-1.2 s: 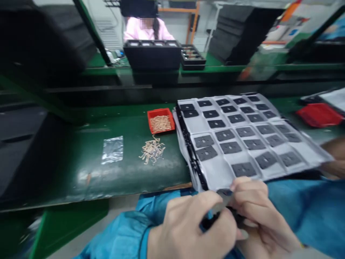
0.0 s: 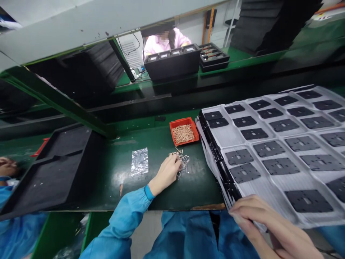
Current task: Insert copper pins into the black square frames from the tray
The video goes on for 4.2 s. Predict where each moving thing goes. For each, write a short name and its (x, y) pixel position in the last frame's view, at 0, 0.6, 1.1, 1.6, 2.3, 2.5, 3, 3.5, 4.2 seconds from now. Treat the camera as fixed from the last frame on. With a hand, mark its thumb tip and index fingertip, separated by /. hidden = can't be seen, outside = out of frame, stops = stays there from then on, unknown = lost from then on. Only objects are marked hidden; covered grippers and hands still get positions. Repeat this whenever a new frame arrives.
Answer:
black square frame: (239, 156) (239, 156) (239, 156) (239, 156) (239, 156) (239, 156) (239, 156) (239, 156) (243, 168)
small copper pin: hidden (173, 165) (194, 181) (191, 184) (180, 145) (161, 161) (189, 182) (295, 229) hidden
left hand: (184, 171)/(184, 163) (184, 164)/(183, 159) (195, 175)/(197, 176) (190, 175)/(187, 177) (128, 151)/(126, 142) (150, 156)/(139, 138) (194, 192)/(175, 149) (238, 157)/(227, 152) (249, 171)/(248, 171)
right hand: (240, 217)/(237, 221) (219, 203)/(216, 210) (200, 188)/(193, 189) (194, 191)/(189, 194) (174, 147)/(175, 145) (176, 164)/(165, 163) (199, 170)/(186, 177) (310, 226)/(301, 228) (274, 176)/(268, 178)

